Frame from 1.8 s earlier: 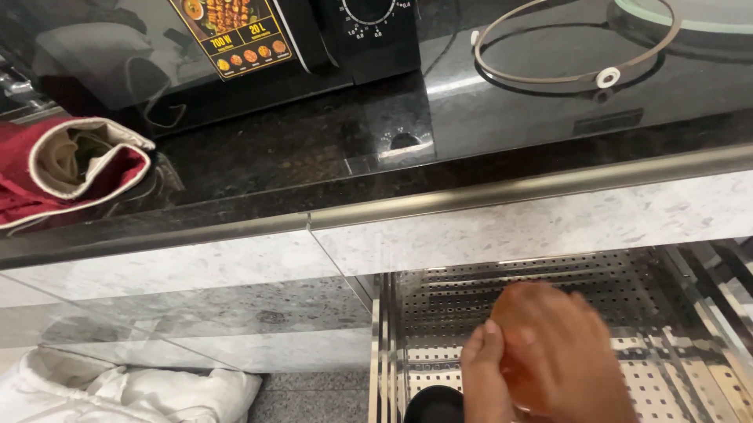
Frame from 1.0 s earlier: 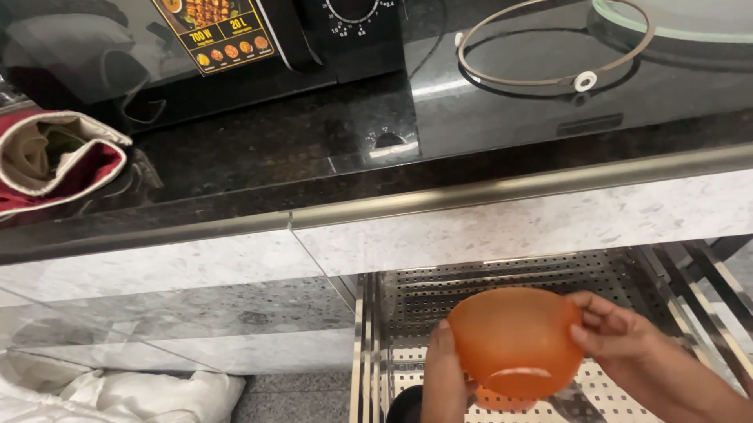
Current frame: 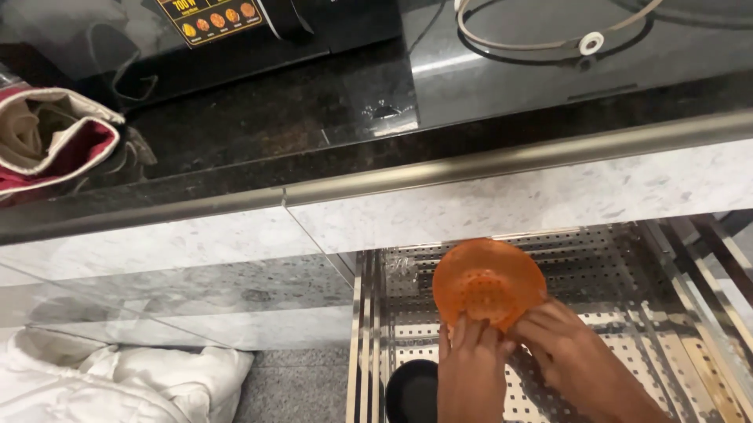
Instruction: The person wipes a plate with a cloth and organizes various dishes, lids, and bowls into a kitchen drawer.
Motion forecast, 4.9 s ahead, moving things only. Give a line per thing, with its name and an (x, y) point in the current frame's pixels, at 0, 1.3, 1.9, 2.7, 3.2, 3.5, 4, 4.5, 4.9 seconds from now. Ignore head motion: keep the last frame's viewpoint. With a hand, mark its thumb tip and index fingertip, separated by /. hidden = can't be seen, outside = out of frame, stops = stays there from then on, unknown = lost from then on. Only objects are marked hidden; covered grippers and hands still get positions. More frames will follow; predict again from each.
orange plastic bowl: (488, 288) (514, 279) stops
small black bowl: (416, 394) (534, 334) (501, 326) (484, 333) (463, 334) (480, 336) (467, 333) (462, 335) (455, 340)
left hand: (508, 342)/(496, 332) (455, 282)/(471, 293) (448, 294)/(481, 299) (429, 306)/(461, 312) (409, 314)/(446, 320) (416, 306)/(453, 318) (411, 308)/(443, 315) (406, 316)/(440, 321) (400, 320)/(439, 326)
right hand: (526, 346)/(508, 323) (558, 333)/(557, 321) (530, 315)/(529, 286) (461, 391)/(454, 339) (458, 404)/(446, 372) (451, 394)/(445, 331) (465, 388)/(459, 331) (465, 395)/(462, 365) (447, 404)/(432, 375)

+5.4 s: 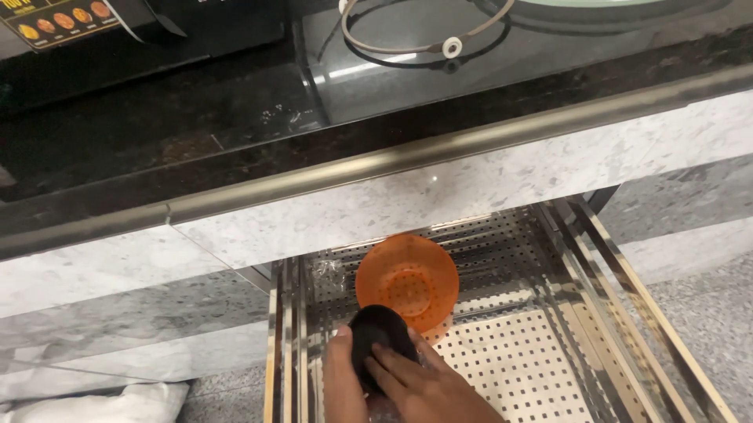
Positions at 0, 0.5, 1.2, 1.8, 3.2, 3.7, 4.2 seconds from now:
small black bowl: (381, 345) (385, 337) (441, 384) (413, 380) (431, 383) (429, 368) (400, 386)
left hand: (337, 330)/(363, 327) (346, 317)/(356, 322) (419, 340)/(436, 335) (392, 335)/(409, 321) (396, 343)/(405, 339) (380, 337)/(401, 332) (372, 347)/(389, 330)
right hand: (388, 397)/(374, 365) (397, 373)/(384, 354) (439, 330)/(436, 330) (411, 332)/(407, 316) (419, 318)/(428, 349) (436, 300)/(428, 334) (386, 359)/(385, 333)

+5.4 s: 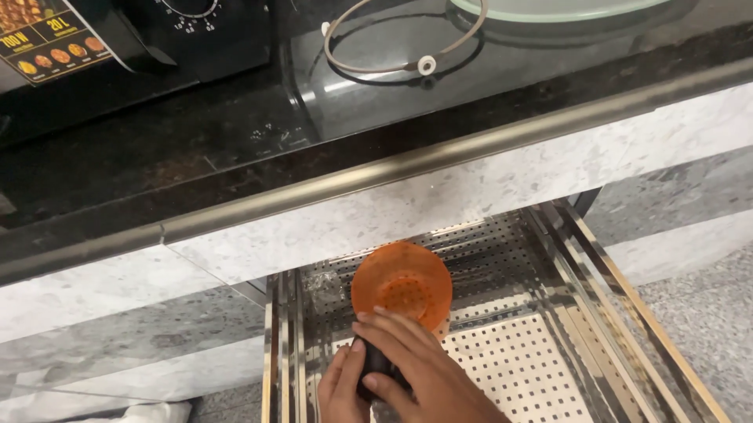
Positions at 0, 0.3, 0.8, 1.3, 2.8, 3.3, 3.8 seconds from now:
left hand: (354, 350)/(367, 343) (340, 346)/(360, 339) (353, 343)/(369, 357) (348, 347)/(369, 342) (345, 359)/(352, 360) (355, 361)/(365, 374) (349, 369)/(354, 375)
right hand: (364, 380)/(362, 326) (366, 378)/(386, 312) (377, 421)/(381, 317) (366, 384)/(379, 315) (385, 333)/(391, 318) (362, 387)/(357, 326) (358, 388)/(369, 326)

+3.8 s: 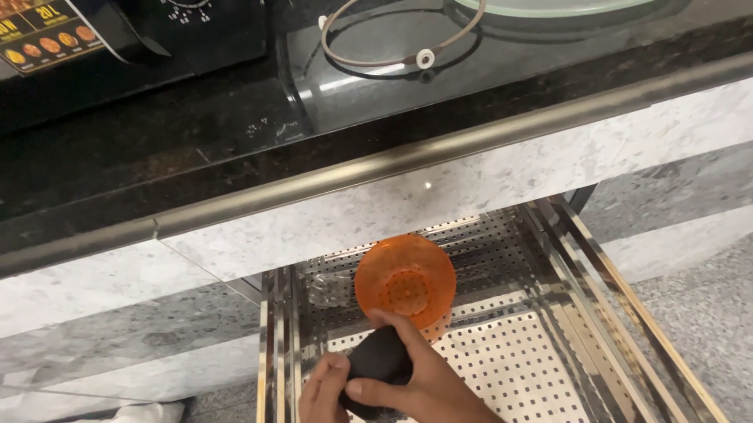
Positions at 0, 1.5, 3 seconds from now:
left hand: (343, 364)/(347, 369) (341, 354)/(358, 357) (359, 348)/(372, 360)
right hand: (353, 381)/(364, 319) (373, 346)/(373, 323) (381, 351)/(364, 321)

